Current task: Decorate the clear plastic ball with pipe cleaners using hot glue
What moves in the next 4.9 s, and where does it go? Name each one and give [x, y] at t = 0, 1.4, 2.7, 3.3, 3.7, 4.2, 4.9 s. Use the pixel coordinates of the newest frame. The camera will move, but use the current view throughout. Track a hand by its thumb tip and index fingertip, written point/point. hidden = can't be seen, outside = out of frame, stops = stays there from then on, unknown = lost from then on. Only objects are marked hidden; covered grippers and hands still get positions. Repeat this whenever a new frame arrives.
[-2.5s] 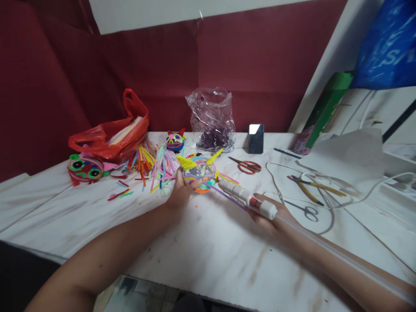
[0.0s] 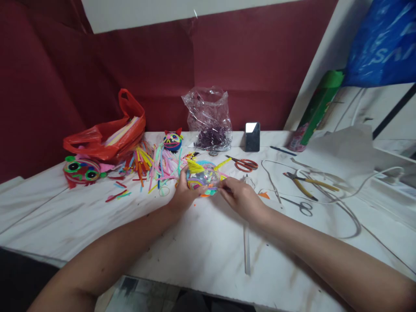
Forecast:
light purple pipe cleaner: [215, 185] [213, 188] [211, 190] [218, 183] [220, 179] [219, 180] [220, 175]
right hand: [221, 189]/[220, 192] [219, 194]/[217, 195] [220, 194]/[214, 196] [229, 186]/[223, 187] [228, 183]/[223, 185] [224, 185]/[219, 186] [218, 190]/[217, 184]

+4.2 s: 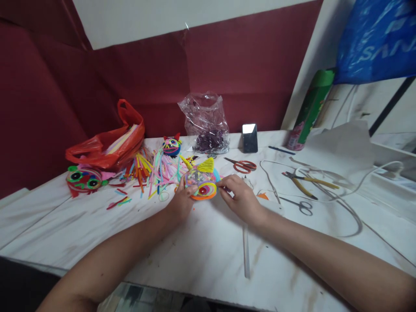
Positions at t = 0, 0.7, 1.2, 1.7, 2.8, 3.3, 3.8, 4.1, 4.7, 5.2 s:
clear plastic ball decorated with pipe cleaners and yellow ears: [201, 182] [196, 180] [204, 184] [210, 183] [204, 181] [204, 181] [204, 181] [204, 181] [201, 186] [205, 187]
light purple pipe cleaner: [216, 183] [218, 178] [224, 182] [228, 177] [222, 169] [222, 169] [222, 169] [222, 169] [221, 180] [224, 183]
left hand: [198, 185]/[191, 169] [203, 188]/[185, 170] [208, 191]/[192, 172] [208, 191]/[198, 172] [168, 165]/[173, 168] [168, 163]/[169, 173] [163, 162]/[161, 168] [176, 167]/[174, 173] [206, 188]/[193, 174] [210, 195]/[194, 171]
right hand: [221, 187]/[216, 190] [216, 193]/[215, 187] [214, 187]/[218, 187] [215, 191]/[217, 181] [235, 172]/[237, 170] [238, 180]/[240, 180] unknown

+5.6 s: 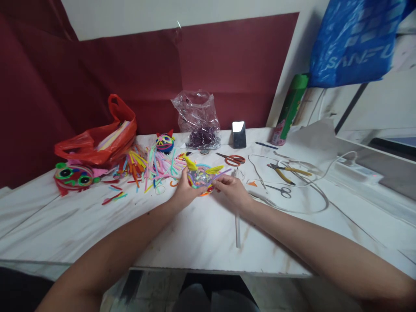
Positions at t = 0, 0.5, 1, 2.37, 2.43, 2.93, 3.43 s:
clear plastic ball decorated with pipe cleaners and yellow ears: [202, 179] [199, 179] [189, 174] [193, 177] stops
white hot glue gun: [237, 176] [237, 176] [237, 183] [230, 185] stops
light purple pipe cleaner: [220, 175] [212, 174] [198, 160] [208, 167] stops
left hand: [207, 188]/[192, 166] [200, 182]/[186, 165] [188, 176]/[178, 163] [195, 180]/[181, 165] stops
right hand: [211, 182]/[212, 185] [217, 181]/[211, 179] [249, 187]/[250, 185] [231, 193]/[226, 195] stops

